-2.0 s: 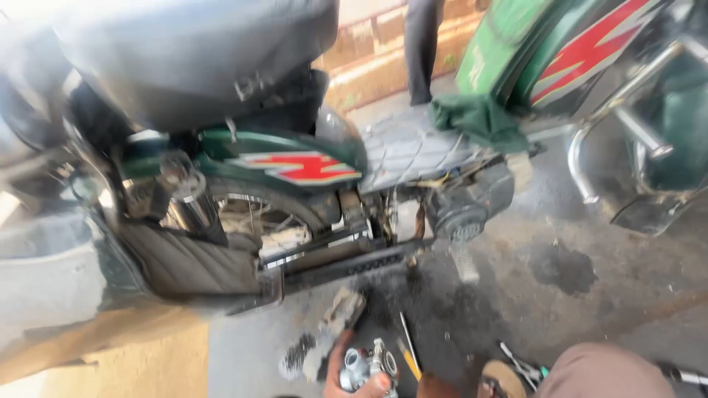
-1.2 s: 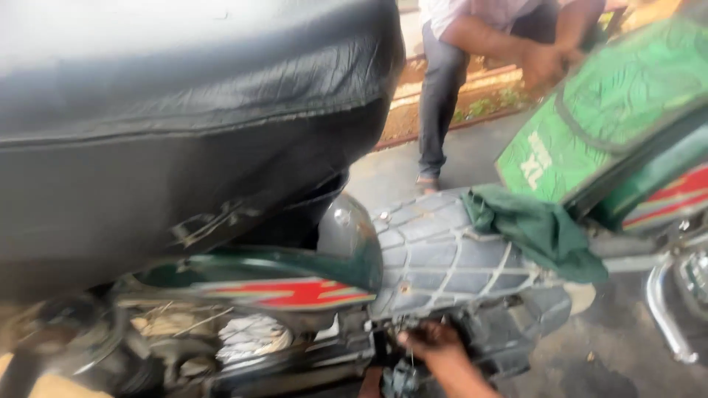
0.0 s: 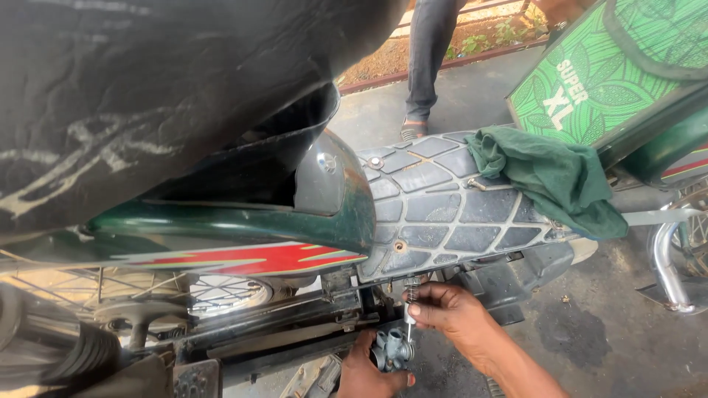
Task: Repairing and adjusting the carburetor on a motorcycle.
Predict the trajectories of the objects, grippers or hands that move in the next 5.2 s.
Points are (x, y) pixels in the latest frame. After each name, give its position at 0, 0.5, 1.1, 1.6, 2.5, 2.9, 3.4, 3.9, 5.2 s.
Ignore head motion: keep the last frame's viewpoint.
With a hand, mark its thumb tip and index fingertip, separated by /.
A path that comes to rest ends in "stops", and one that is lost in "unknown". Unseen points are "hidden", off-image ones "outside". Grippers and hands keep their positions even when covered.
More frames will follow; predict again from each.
silver carburetor: (393, 349) (391, 350) (399, 349) (395, 336) (402, 341) (402, 340) (410, 346) (407, 344) (411, 340)
left hand: (409, 380)/(387, 333) (409, 377)/(381, 330) (420, 377)/(398, 336) (409, 366)/(394, 319) (409, 356)/(396, 320) (409, 355)/(397, 323) (420, 351)/(398, 322) (417, 350)/(400, 328) (424, 344)/(406, 316)
right hand: (414, 309)/(404, 301) (411, 308)/(401, 299) (412, 310)/(396, 298) (412, 314)/(401, 303) (414, 321)/(400, 307) (411, 318)/(399, 306) (411, 314)/(405, 305) (409, 310)/(407, 303) (428, 285)/(416, 287)

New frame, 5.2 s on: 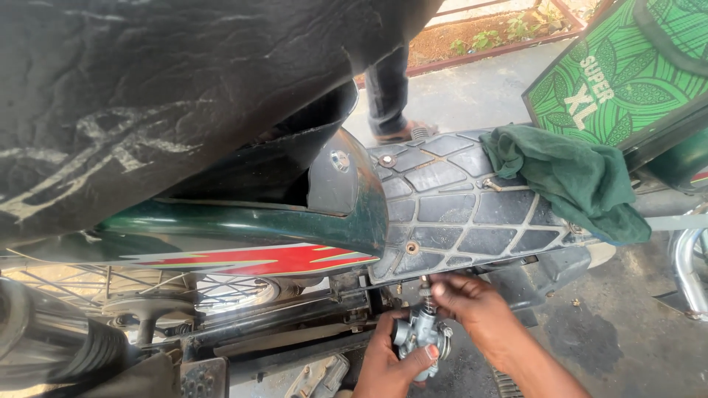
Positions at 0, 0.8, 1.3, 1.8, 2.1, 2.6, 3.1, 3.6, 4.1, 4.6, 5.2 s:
silver carburetor: (421, 339) (420, 313) (423, 324) (436, 310) (433, 315) (436, 315) (435, 314) (436, 316) (422, 298) (420, 298) (434, 311)
throttle cable with cap, spring and slide: (428, 298) (424, 278) (426, 291) (437, 279) (431, 282) (432, 281) (431, 282) (433, 283) (428, 275) (424, 276) (434, 277)
left hand: (435, 344)/(416, 314) (430, 313)/(415, 289) (390, 306)/(401, 303) (408, 297)/(411, 290) (404, 303)/(408, 298) (398, 294)/(410, 294) (402, 298)/(405, 293) (403, 304)/(408, 298) (407, 297)/(398, 291) (407, 297)/(397, 288) (401, 300)/(410, 293)
right hand: (441, 284)/(427, 285) (439, 278)/(418, 272) (433, 291)/(415, 290) (444, 283)/(431, 276) (443, 277)/(430, 269) (437, 289)/(422, 282) stops

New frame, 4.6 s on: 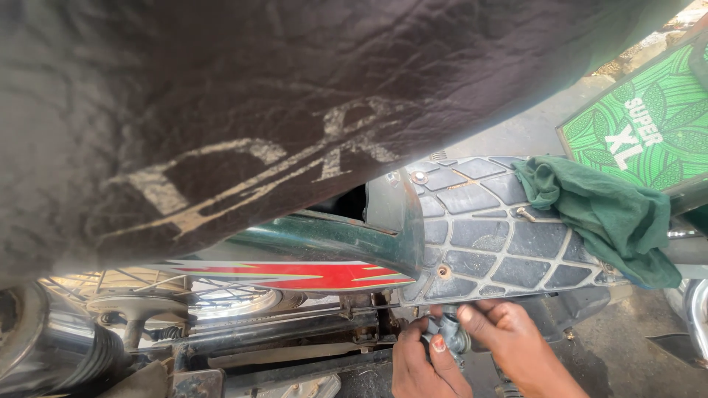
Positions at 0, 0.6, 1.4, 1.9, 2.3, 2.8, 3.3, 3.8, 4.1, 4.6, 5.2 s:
silver carburetor: (448, 334) (461, 349) (455, 346) (440, 331) (427, 331) (432, 328) (437, 327) (435, 328) (438, 323) (437, 323) (445, 342)
left hand: (436, 332)/(421, 320) (428, 334)/(434, 326) (418, 320)/(430, 324) (425, 321)/(414, 316) (440, 325)/(410, 321) (439, 325)/(413, 318) (436, 325)/(411, 320) (445, 329)/(416, 324) (443, 322)/(416, 315) (448, 326)/(416, 316) (428, 335)/(414, 310)
right hand: (460, 315)/(446, 306) (468, 313)/(448, 313) (462, 318)/(445, 313) (448, 313)/(435, 307) (441, 312)/(438, 300) (446, 317)/(442, 300) (461, 306)/(444, 296) (451, 320)/(442, 308) (459, 309)/(449, 297) (455, 306)/(446, 294) (455, 317)/(441, 306)

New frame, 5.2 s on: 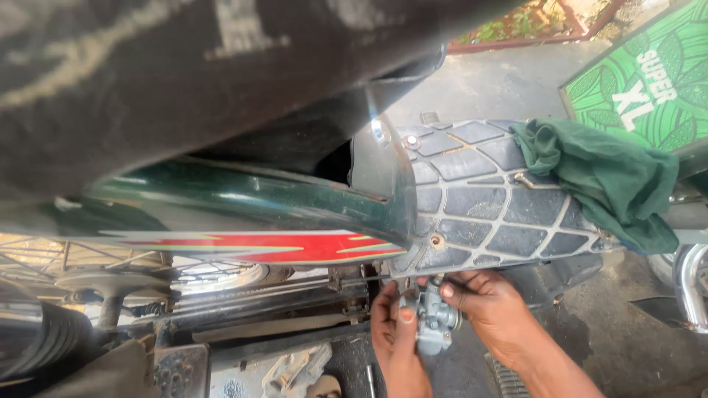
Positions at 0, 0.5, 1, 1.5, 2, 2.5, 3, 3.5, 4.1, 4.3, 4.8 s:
silver carburetor: (433, 318) (423, 329) (469, 353) (434, 340) (433, 341) (426, 341) (441, 336) (430, 335) (435, 327) stops
throttle cable with cap, spring and slide: (436, 283) (444, 290) (461, 305) (439, 295) (449, 299) (442, 299) (448, 294) (438, 294) (449, 287) (445, 287) (438, 288)
left hand: (415, 313)/(401, 288) (452, 333)/(398, 311) (499, 353)/(445, 339) (458, 350)/(429, 320) (448, 361)/(431, 318) (449, 349)/(419, 313) (443, 354)/(449, 321) (457, 343)/(421, 309) (451, 347)/(436, 303) (455, 348)/(427, 303) (453, 328)/(410, 306)
right hand: (443, 293)/(428, 282) (446, 306)/(434, 284) (477, 310)/(455, 289) (451, 313)/(447, 286) (448, 315)/(433, 291) (443, 317)/(428, 292) (456, 303)/(428, 282) (441, 310)/(427, 293) (455, 301)/(436, 285) (447, 302)/(432, 285) (442, 300)/(428, 287)

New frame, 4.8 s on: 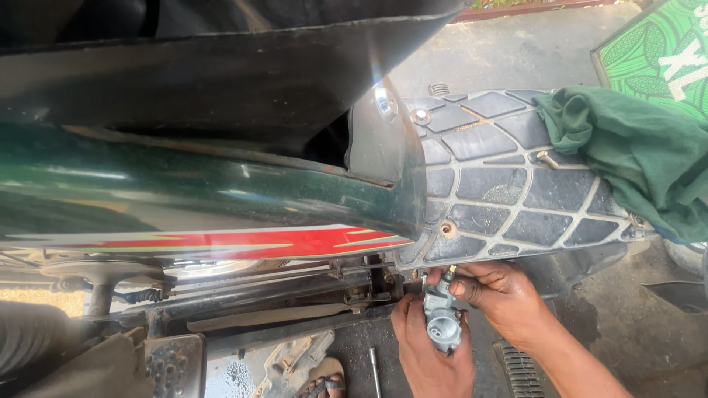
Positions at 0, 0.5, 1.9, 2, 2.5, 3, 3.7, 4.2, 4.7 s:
silver carburetor: (441, 317) (431, 318) (419, 316) (415, 313) (404, 315) (394, 314) (407, 314) (452, 320) (438, 325)
throttle cable with cap, spring and slide: (448, 276) (435, 275) (413, 284) (415, 281) (406, 281) (403, 278) (402, 281) (442, 271) (442, 288)
left hand: (464, 320)/(418, 296) (461, 332)/(425, 298) (438, 334)/(415, 298) (433, 334)/(410, 297) (418, 340)/(401, 303) (401, 338)/(382, 301) (425, 340)/(404, 297) (420, 314)/(430, 318) (441, 290)/(428, 279)
right hand: (452, 289)/(436, 275) (477, 296)/(460, 269) (444, 286)/(407, 257) (447, 283)/(412, 258) (416, 290)/(408, 269) (408, 281)/(401, 265) (411, 288)/(391, 269) (453, 319)/(449, 291) (454, 326)/(432, 310)

